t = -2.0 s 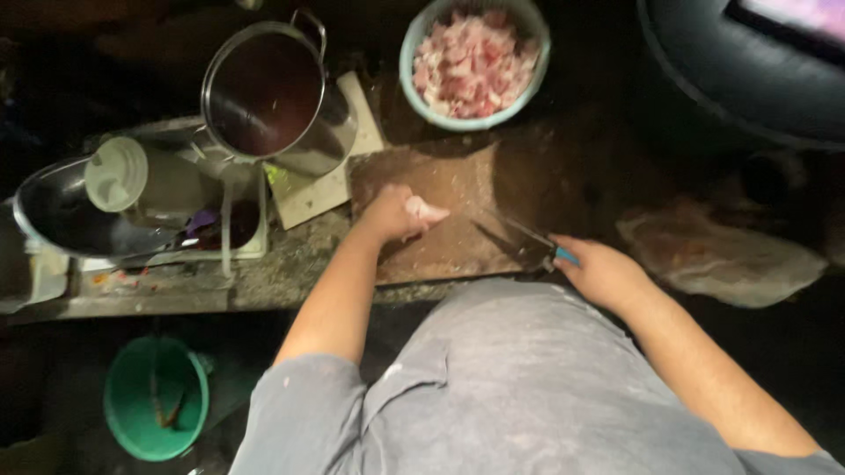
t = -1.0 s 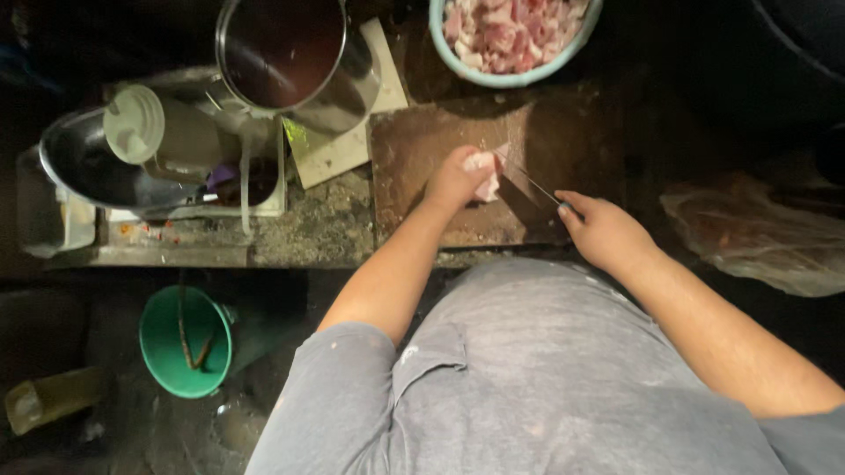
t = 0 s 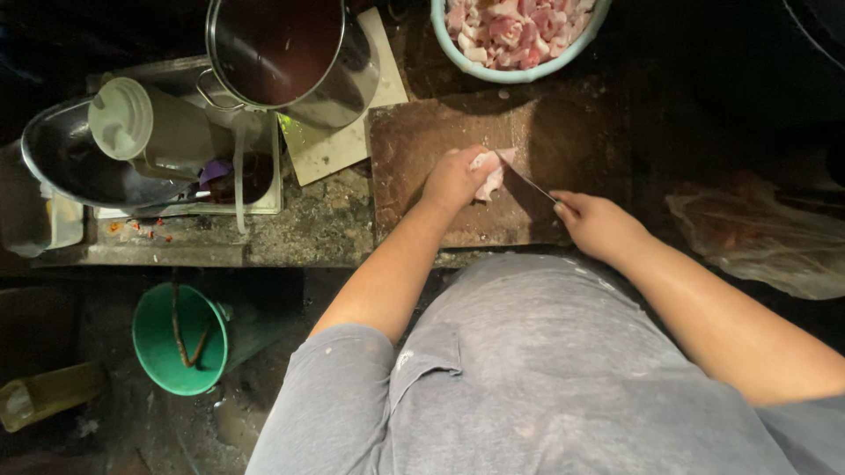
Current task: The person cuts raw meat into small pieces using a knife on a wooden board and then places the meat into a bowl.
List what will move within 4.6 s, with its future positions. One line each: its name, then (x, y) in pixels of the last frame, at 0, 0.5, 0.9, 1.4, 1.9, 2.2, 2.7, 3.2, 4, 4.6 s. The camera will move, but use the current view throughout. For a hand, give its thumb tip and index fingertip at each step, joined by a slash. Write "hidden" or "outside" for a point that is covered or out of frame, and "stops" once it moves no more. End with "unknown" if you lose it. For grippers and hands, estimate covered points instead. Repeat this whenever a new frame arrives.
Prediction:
knife with blue handle: (529, 182) (533, 177) (536, 169) (528, 196) (527, 183) (505, 160) (537, 181) (537, 175) (532, 170) (500, 150)
left hand: (494, 164)/(488, 151) (493, 164)/(490, 152) (493, 169)/(481, 154) (492, 165)/(474, 159) (490, 169)/(473, 159) (491, 170)/(475, 153) (492, 170)/(483, 159) (493, 162)/(485, 153) stops
right hand: (552, 205)/(549, 190) (554, 198)/(552, 185) (556, 202)/(554, 194) (548, 214)/(547, 200) (549, 208)/(548, 194) (535, 192)/(533, 179) (566, 204)/(564, 198) (562, 196)/(564, 189) (558, 195)/(568, 199) (527, 178)/(541, 175)

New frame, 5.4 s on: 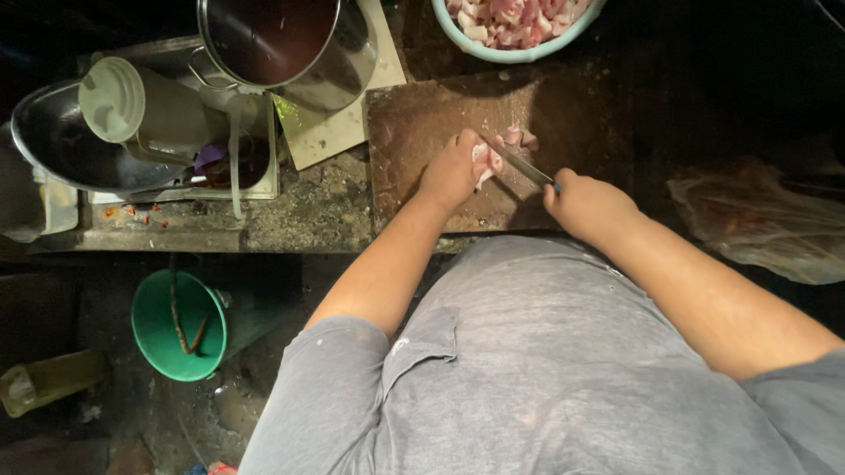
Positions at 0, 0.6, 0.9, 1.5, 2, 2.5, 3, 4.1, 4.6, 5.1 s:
knife with blue handle: (520, 164) (535, 150) (523, 167) (486, 139) (534, 173) (552, 146) (531, 162) (535, 183) (510, 173) (517, 178)
fatty chunk of raw meat: (485, 160) (487, 162) (485, 162) (485, 160) (486, 154) (484, 164) (478, 155) (474, 165) (475, 171) (455, 176)
left hand: (486, 165)/(476, 144) (486, 166)/(475, 145) (486, 167)/(473, 147) (486, 164)/(473, 144) (487, 159)/(471, 141) (492, 163)/(470, 143) (481, 156)/(461, 136) (476, 165)/(456, 149) (477, 175)/(467, 157) (460, 177)/(443, 156)
right hand: (551, 190)/(570, 196) (553, 178)/(570, 187) (546, 191)/(564, 196) (514, 166)/(527, 173) (563, 199)/(578, 203) (570, 182)/(583, 175) (555, 194)/(561, 190) (571, 210)/(584, 212) (537, 193)/(550, 193) (552, 204)/(567, 203)

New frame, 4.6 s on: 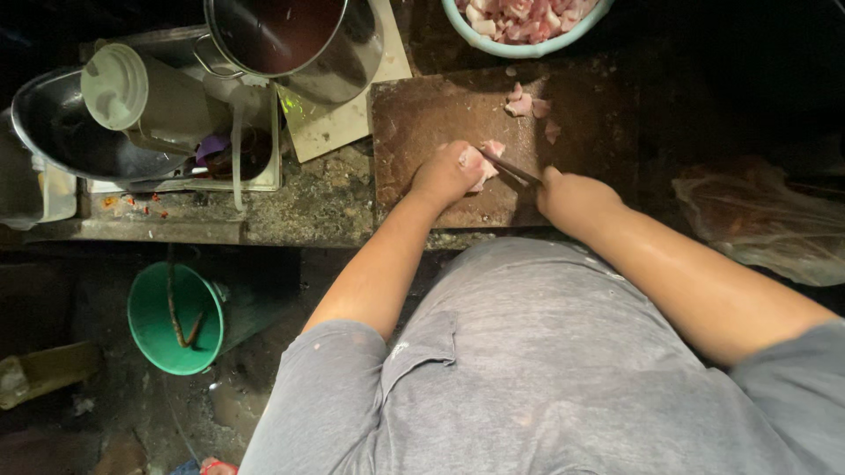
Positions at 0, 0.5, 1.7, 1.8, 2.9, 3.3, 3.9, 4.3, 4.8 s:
knife with blue handle: (512, 169) (519, 174) (519, 159) (493, 141) (520, 153) (539, 169) stops
fatty chunk of raw meat: (477, 166) (456, 171) (487, 154) (487, 155) (480, 153) (482, 157) (475, 155) (483, 144) (483, 159)
left hand: (478, 170)/(469, 152) (461, 172)/(445, 150) (491, 150)/(476, 137) (492, 153)/(474, 135) (488, 157)/(471, 139) (478, 165)/(473, 135) (484, 159)/(462, 122) (485, 152)/(475, 133) (478, 146)/(471, 117)
right hand: (539, 190)/(552, 189) (553, 200)/(569, 200) (532, 172)/(531, 162) (522, 164)/(521, 156) (550, 185)/(549, 173) (566, 200)/(566, 188) stops

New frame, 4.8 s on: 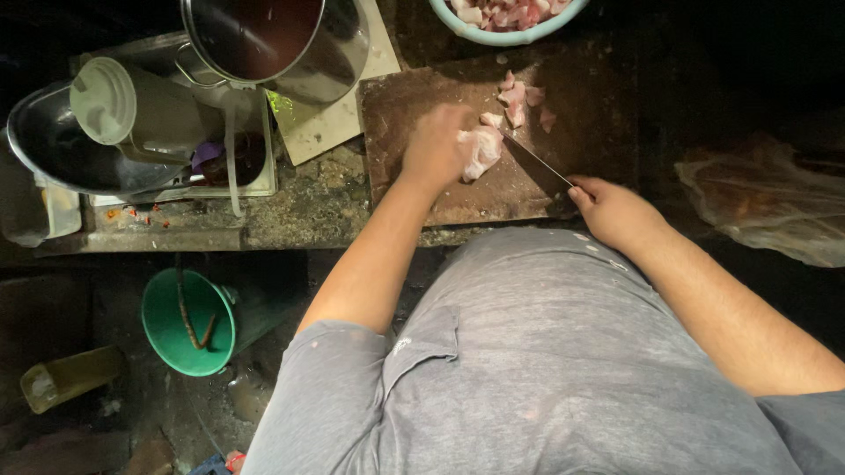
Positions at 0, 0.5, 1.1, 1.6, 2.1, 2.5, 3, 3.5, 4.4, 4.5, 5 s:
knife with blue handle: (541, 162) (545, 165) (523, 162) (514, 158) (491, 152) (494, 157) (503, 168) (529, 184) (539, 165) (541, 165) (546, 166)
fatty chunk of raw meat: (479, 150) (482, 151) (478, 156) (477, 154) (474, 154) (473, 152) (474, 148) (454, 141) (493, 151) (488, 153) (466, 161)
left hand: (473, 138)/(465, 108) (478, 165)/(472, 141) (475, 164)/(471, 143) (475, 161)/(469, 142) (476, 163)/(466, 141) (477, 162)/(465, 144) (472, 161)/(462, 145) (438, 148)/(434, 131) (485, 164)/(490, 147) (472, 165)/(479, 143) (475, 169)/(471, 142)
right hand: (571, 193)/(571, 180) (570, 193)/(579, 190) (547, 184)/(558, 189) (536, 179)/(548, 180) (509, 169)/(522, 174) (510, 177)/(521, 178) (521, 181)/(534, 180) (561, 198)/(576, 198) (565, 197)/(582, 183) stops

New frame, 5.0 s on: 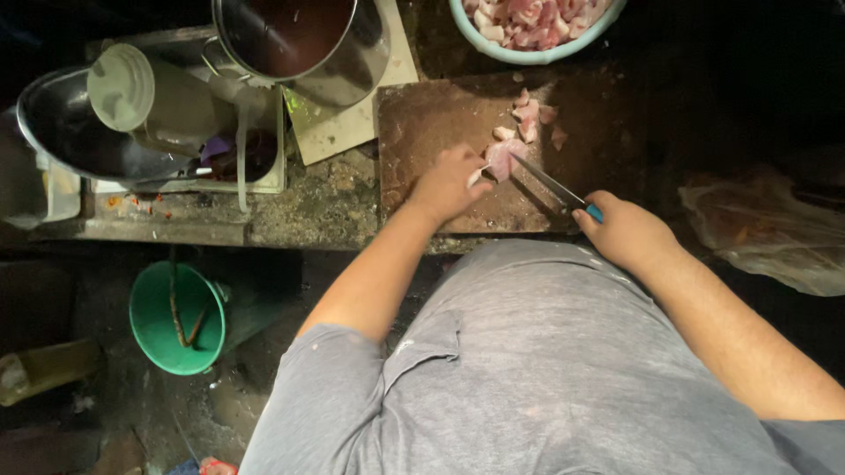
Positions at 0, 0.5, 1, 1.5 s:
knife with blue handle: (553, 185) (565, 190) (575, 189) (577, 186)
left hand: (484, 184)/(482, 158) (330, 30)/(298, 2) (360, 1)/outside (360, 1)/outside
right hand: (577, 216)/(590, 205) (587, 220)/(597, 213) (594, 220)/(604, 213) (594, 221)/(605, 212)

